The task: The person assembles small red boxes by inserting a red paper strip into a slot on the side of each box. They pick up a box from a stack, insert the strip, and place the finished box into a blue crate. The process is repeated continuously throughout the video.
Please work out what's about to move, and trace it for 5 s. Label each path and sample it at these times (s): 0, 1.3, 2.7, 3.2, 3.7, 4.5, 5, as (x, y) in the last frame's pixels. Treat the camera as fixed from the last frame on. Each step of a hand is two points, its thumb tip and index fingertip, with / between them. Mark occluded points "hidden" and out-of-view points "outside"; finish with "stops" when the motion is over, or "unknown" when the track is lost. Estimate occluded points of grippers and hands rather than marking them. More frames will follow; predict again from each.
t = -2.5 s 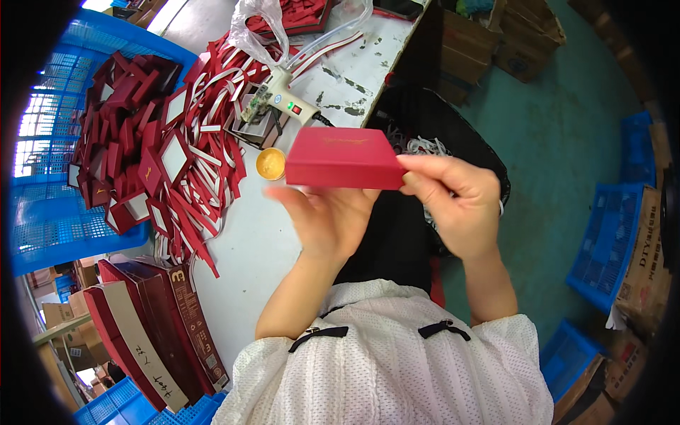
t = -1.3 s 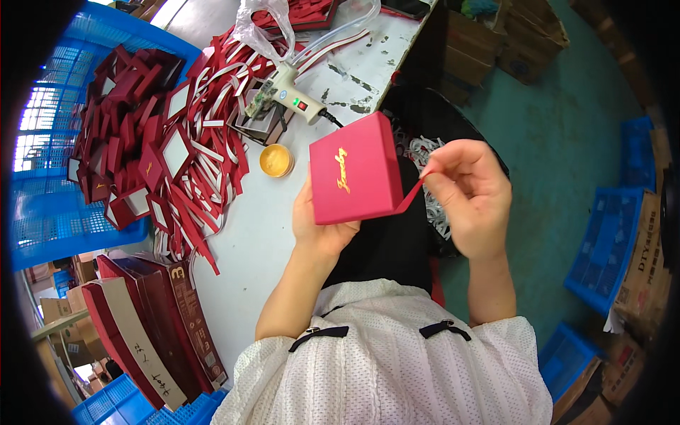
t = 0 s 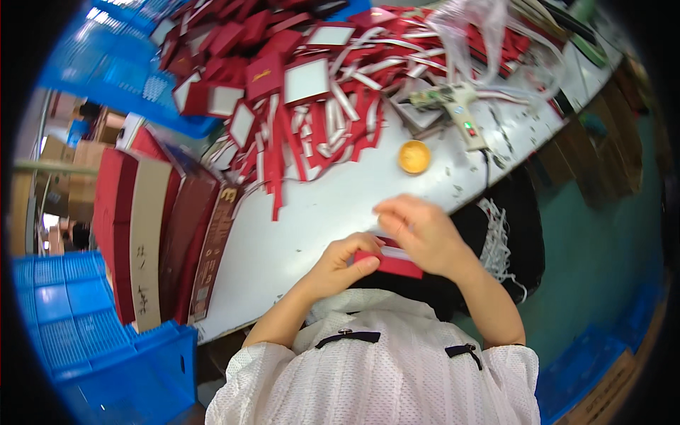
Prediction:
red jewelry box lid: (306, 81) (306, 81) (306, 81) (306, 81) (306, 81) (426, 169) (442, 207)
red paper strip: hidden (311, 241) (465, 234) (370, 275) (467, 284) (510, 215) (490, 258)
white backing strip: hidden (253, 229) (466, 231) (471, 249) hidden hidden hidden
left hand: (377, 261)/(377, 257) (312, 252)/(309, 226) (462, 239)/(458, 249) (239, 267)/(251, 276) (447, 288)/(463, 279) (365, 152)/(405, 143) (433, 227)/(443, 195)
right hand: (387, 219)/(386, 216) (334, 235)/(329, 229) (478, 252)/(484, 242) (513, 250)/(513, 243) (472, 281)/(486, 259) (495, 231)/(492, 231) (491, 279)/(482, 280)

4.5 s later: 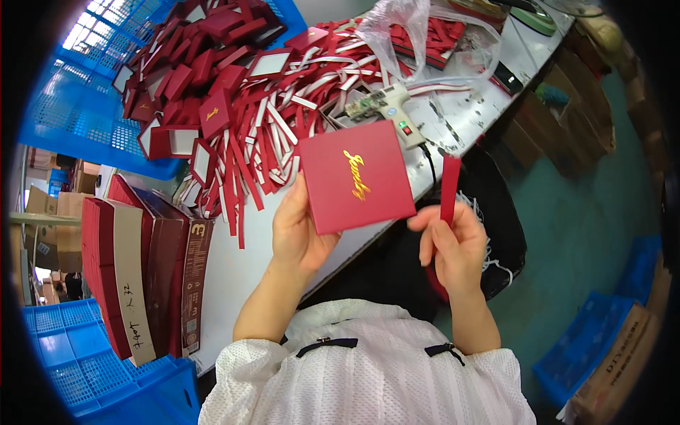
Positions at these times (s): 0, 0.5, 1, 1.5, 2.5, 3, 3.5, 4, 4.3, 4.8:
red jewelry box lid: (356, 176) (370, 208) (388, 214) (375, 205) (381, 207) (329, 207) (317, 227) (324, 233) stops
red paper strip: (448, 202) (432, 249) (413, 255) (414, 246) (409, 226) (396, 234) (367, 230) (358, 244) (346, 240) (334, 239)
left hand: (292, 174)/(327, 157) (361, 229)/(368, 198) (357, 228)/(385, 199) (379, 216)/(381, 194) (321, 203)/(346, 189) (309, 212)/(318, 199) (312, 219)/(314, 217) (291, 235)/(303, 224) (284, 238)/(297, 226) (276, 239)/(291, 228)
right hand: (435, 221)/(433, 221) (436, 269)/(429, 271) (434, 271)/(436, 288) (438, 260)/(442, 269) (456, 213)/(452, 196) (465, 237)/(462, 223) (412, 230)/(405, 222) (396, 236)/(388, 226) (380, 225)/(373, 218) (367, 219)/(361, 216)

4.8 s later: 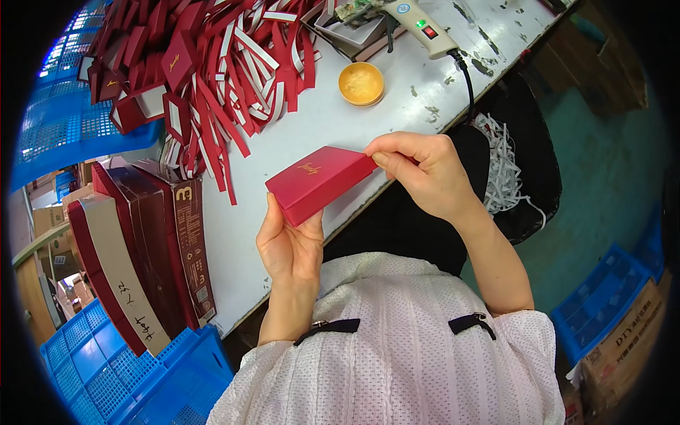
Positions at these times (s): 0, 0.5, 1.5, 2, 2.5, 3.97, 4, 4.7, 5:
red jewelry box lid: (320, 181) (304, 163) (305, 162) (329, 164) (328, 151) (346, 176) (343, 173) (337, 215) (199, 287)
red paper strip: (337, 188) (321, 182) (330, 183) (333, 181) (344, 171) (380, 176) (377, 172) (349, 218) (199, 290)
left hand: (262, 197)/(278, 180) (263, 181)/(275, 168) (238, 173)/(255, 157) (261, 169)/(278, 160) (253, 163)/(283, 141) (306, 162)/(340, 145) (303, 161)/(338, 145) (308, 195)/(324, 202) (163, 312)/(181, 291)
right hand: (380, 157)/(372, 153) (359, 159)/(348, 151) (406, 158)/(399, 143) (396, 154)/(386, 138) (415, 151)/(411, 135) (382, 212)/(392, 173) (378, 216)/(382, 183) (350, 163)/(347, 168) (284, 278)/(255, 191)

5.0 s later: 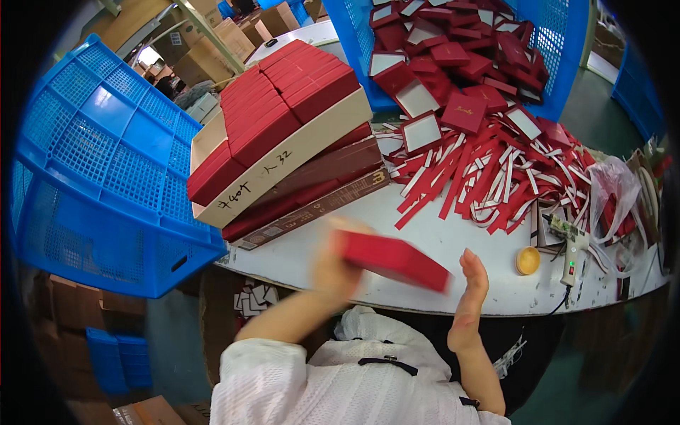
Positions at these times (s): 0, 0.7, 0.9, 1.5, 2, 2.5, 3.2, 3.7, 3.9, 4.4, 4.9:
red paper strip: hidden hidden hidden (432, 218) (468, 183) (491, 208) (556, 328) (554, 321) (532, 335) (515, 330) (506, 357)
white backing strip: hidden hidden hidden hidden hidden hidden (560, 302) (556, 306) (535, 330) (516, 325) (493, 374)
left hand: (324, 230)/(352, 238) (184, 159)/(199, 155) (187, 146)/(187, 141) (441, 204)/(452, 198) (464, 189)/(467, 185) (488, 208)/(492, 206) (485, 252)/(489, 242) (532, 318)/(532, 321) (532, 342)/(528, 348) (529, 283)/(533, 290) (513, 344)/(513, 345)
right hand: (467, 315)/(475, 258) (473, 292)/(472, 280) (469, 298)/(472, 286) (462, 311)/(461, 307) (459, 305)/(458, 302) (507, 264)/(513, 251) (571, 323)/(588, 314) (533, 337)/(549, 321) (520, 358)/(538, 333) (491, 372)/(486, 369) (519, 353)/(528, 348)

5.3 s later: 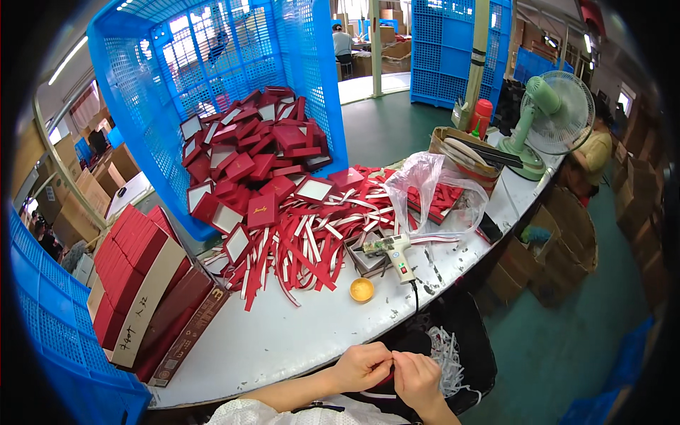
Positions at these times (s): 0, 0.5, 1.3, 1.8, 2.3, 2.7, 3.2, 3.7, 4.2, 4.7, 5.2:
red jewelry box lid: (237, 243) (237, 243) (237, 243) (237, 243) (237, 240) (259, 222) (381, 293) (412, 295) (417, 306) (419, 306) (416, 299)
red paper strip: (389, 375) (389, 378) (334, 374) (411, 374) (461, 405) (425, 358) (447, 319) (462, 331) (418, 335) (423, 343) (420, 333)
white backing strip: (380, 395) (384, 394) (447, 374) hidden hidden hidden hidden hidden hidden hidden hidden
left hand: (388, 362)/(388, 362) (388, 372)/(389, 370) (260, 348)/(275, 352) (396, 380)/(407, 380) (255, 251)/(245, 243) (246, 231)/(251, 226) (338, 294)/(357, 282) (386, 314)/(391, 288) (391, 311)/(406, 293) (400, 322)/(408, 298) (398, 305)/(405, 288)
right hand: (399, 363)/(399, 354) (399, 371)/(400, 364) (465, 372)/(463, 371) (415, 383)/(425, 365) (511, 376)/(488, 395) (435, 366)/(423, 380) (441, 337)/(431, 338) (474, 344)/(448, 354) (430, 348)/(430, 362) (429, 354)/(432, 363) (427, 340)/(430, 344)

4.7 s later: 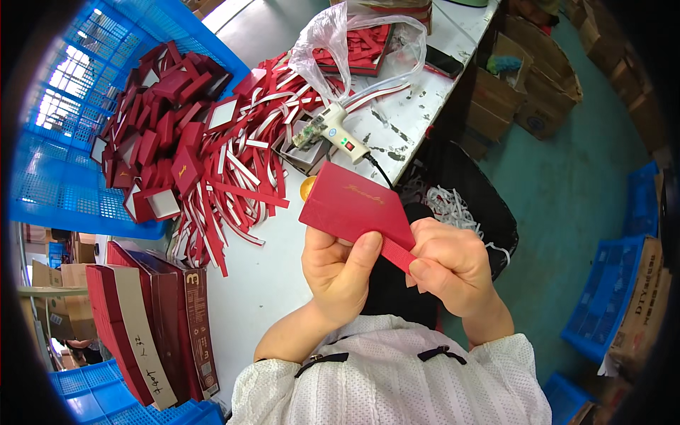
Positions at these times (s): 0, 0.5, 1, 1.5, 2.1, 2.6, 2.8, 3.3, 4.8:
red jewelry box lid: (356, 208) (354, 196) (364, 203) (380, 205) (362, 190) (378, 208) (398, 204) (395, 193) (389, 206)
red paper strip: (397, 254) (391, 236) (380, 223) (388, 229) (383, 224) (378, 226) (377, 227) (391, 215) (386, 232)
left hand: (349, 235)/(348, 195) (339, 209)/(341, 180) (293, 204)/(314, 185) (305, 228)/(345, 184) (304, 190)/(330, 173) (301, 203)/(326, 188) (314, 210)/(343, 190) (321, 193)/(347, 183) (313, 208)/(342, 192)
right hand: (412, 269)/(424, 277) (408, 241)/(415, 244) (432, 212)/(421, 194) (426, 224)/(418, 211) (439, 229)/(441, 212) (431, 208)/(431, 193) (424, 216)/(423, 201) (440, 203)/(439, 190) (434, 215)/(438, 205)

